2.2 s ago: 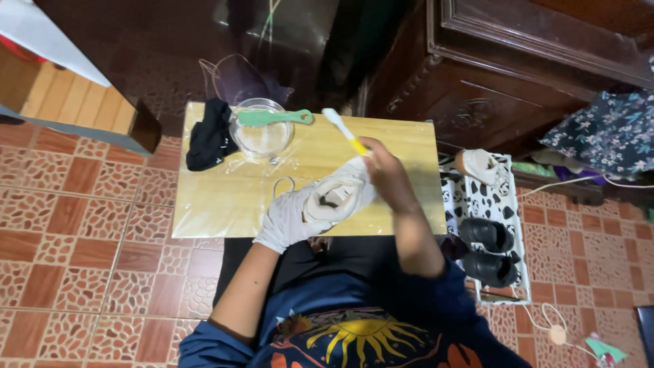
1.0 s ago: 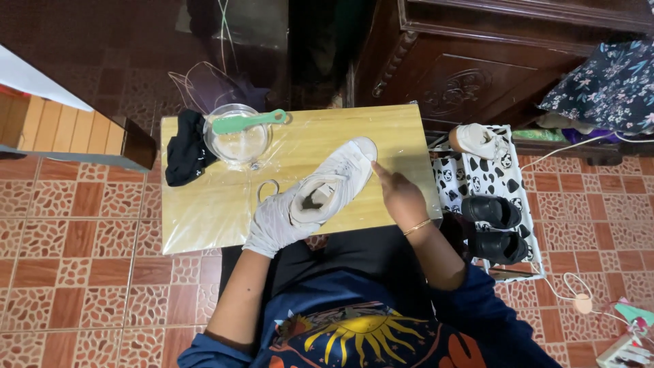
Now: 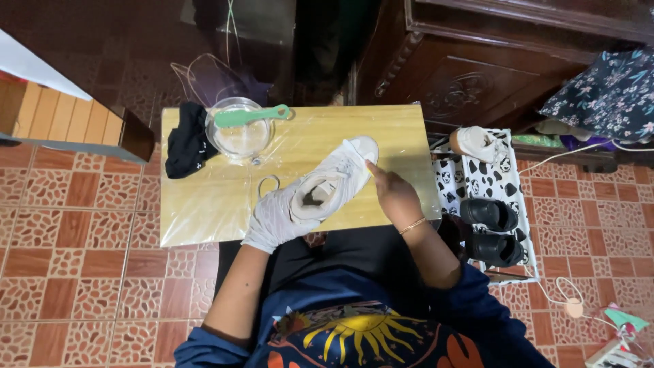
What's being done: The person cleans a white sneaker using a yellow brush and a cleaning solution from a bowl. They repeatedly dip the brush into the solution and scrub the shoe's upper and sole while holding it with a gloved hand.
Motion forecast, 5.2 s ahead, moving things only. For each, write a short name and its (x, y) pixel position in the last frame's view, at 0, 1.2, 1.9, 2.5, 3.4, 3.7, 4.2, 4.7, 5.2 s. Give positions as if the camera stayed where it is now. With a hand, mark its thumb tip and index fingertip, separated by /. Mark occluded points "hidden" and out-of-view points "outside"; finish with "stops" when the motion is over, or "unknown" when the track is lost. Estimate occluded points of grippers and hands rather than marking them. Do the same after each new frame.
white sneaker with brown sole: (334, 181) (336, 180) (329, 172) (330, 166) (333, 170) stops
yellow and white toothbrush: (367, 164) (387, 188) (377, 194) (264, 143) (391, 149) (368, 162) (394, 148) (386, 148) (369, 161)
left hand: (330, 227)/(319, 192) (324, 221)/(316, 185) (309, 194)/(288, 162) (330, 219)/(309, 180) (322, 216)/(313, 185) stops
right hand: (380, 181)/(370, 160) (392, 205)/(388, 186) (385, 210)/(382, 189) (287, 181)/(267, 139) (392, 159)/(389, 153) (373, 174)/(372, 163) (391, 155)/(390, 150) (383, 158)/(382, 152) (373, 172)/(370, 163)

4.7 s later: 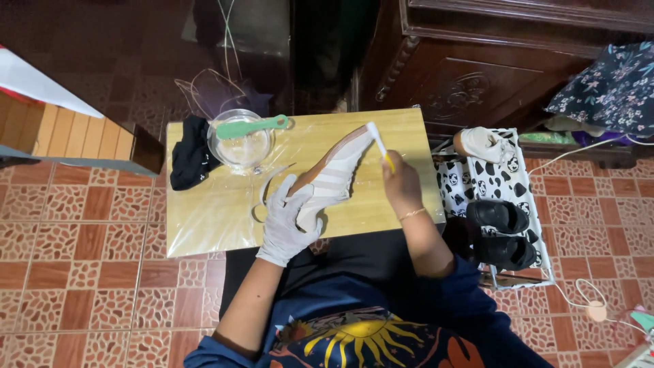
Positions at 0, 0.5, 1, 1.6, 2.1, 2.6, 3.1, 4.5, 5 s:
white sneaker with brown sole: (333, 176) (334, 177) (334, 176) (335, 176) (334, 177) (334, 178) (317, 195) (317, 189) (319, 190)
yellow and white toothbrush: (385, 152) (370, 165) (357, 176) (358, 175) (375, 162) (372, 172) (370, 174) (370, 163) (378, 153)
left hand: (322, 221)/(310, 190) (321, 220)/(311, 193) (318, 216)/(312, 192) (321, 218)/(312, 193) (320, 218)/(312, 193) (318, 221)/(311, 197) (302, 233)/(295, 207) (299, 230)/(293, 205) (300, 223)/(286, 198)
right hand: (383, 162)/(382, 156) (373, 177)/(370, 167) (359, 187)/(358, 177) (363, 186)/(362, 173) (376, 170)/(377, 164) (373, 180)/(373, 174) (368, 182)/(367, 174) (357, 158)/(366, 166) (374, 151)/(374, 158)

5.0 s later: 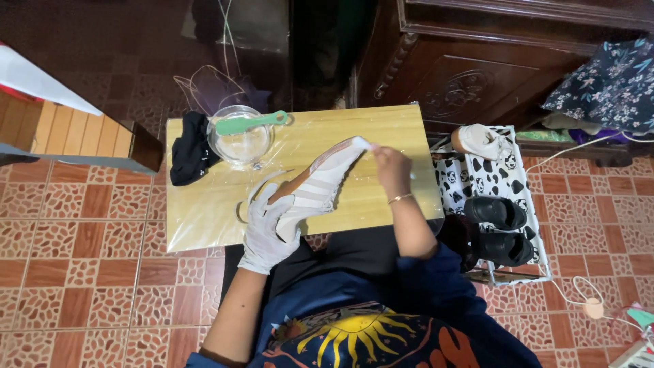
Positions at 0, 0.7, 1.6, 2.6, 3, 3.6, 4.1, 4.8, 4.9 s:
white sneaker with brown sole: (319, 185) (319, 188) (304, 190) (314, 178) stops
yellow and white toothbrush: (377, 150) (391, 168) (262, 139) (352, 174) (365, 173) (375, 163) (358, 175) (374, 165) (371, 173)
left hand: (300, 219)/(287, 193) (297, 220)/(288, 195) (276, 209)/(284, 188) (305, 203)/(296, 177) (308, 201)/(297, 177) (307, 207)/(296, 177) (308, 203)/(299, 177) stops
right hand: (374, 148)/(373, 154) (387, 162)/(394, 177) (279, 148)/(266, 140) (362, 188)/(353, 171) (370, 183)/(363, 164) (381, 180)/(377, 163) (366, 192)/(359, 173) (378, 180)/(375, 164) (374, 186)/(371, 170)

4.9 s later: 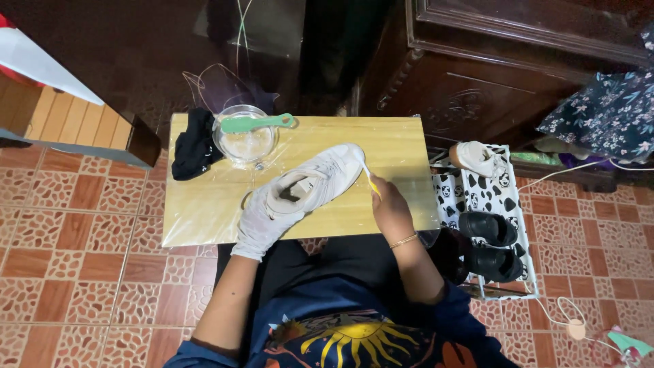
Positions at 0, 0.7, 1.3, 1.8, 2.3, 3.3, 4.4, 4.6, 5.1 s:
white sneaker with brown sole: (317, 180) (319, 186) (323, 199) (324, 208) (325, 208) (313, 210) (324, 200) stops
yellow and white toothbrush: (371, 181) (374, 182) (375, 193) (379, 204) (369, 216) (307, 174) (377, 214) (375, 222) (368, 225)
left hand: (309, 202)/(301, 178) (308, 209)/(302, 182) (308, 219)/(301, 195) (308, 230)/(302, 205) (310, 236)/(304, 210) (309, 232)/(300, 206) (312, 226)/(305, 196) (314, 220)/(306, 190) (300, 231)/(293, 201)
right hand: (374, 194)/(371, 178) (377, 193)/(374, 176) (378, 204)/(376, 187) (382, 217)/(379, 197) (374, 234)/(370, 215) (320, 191)/(310, 176) (380, 223)/(375, 202) (378, 234)/(374, 225) (376, 242)/(369, 229)

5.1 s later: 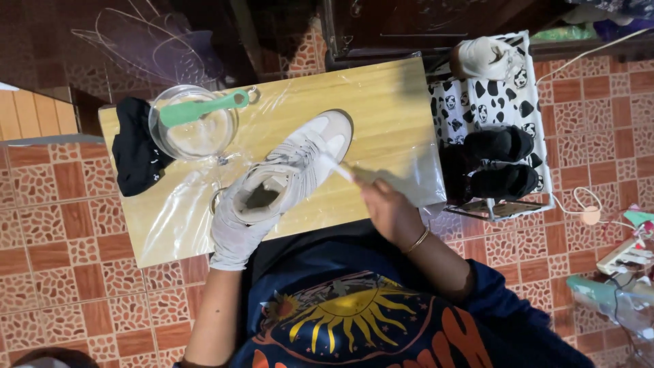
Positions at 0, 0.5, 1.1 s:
yellow and white toothbrush: (354, 179) (367, 165) (360, 178)
left hand: (272, 208)/(255, 175) (292, 202)/(273, 163) (283, 193)/(263, 162)
right hand: (364, 197)/(355, 183) (380, 185)/(374, 174) (368, 195)/(374, 187)

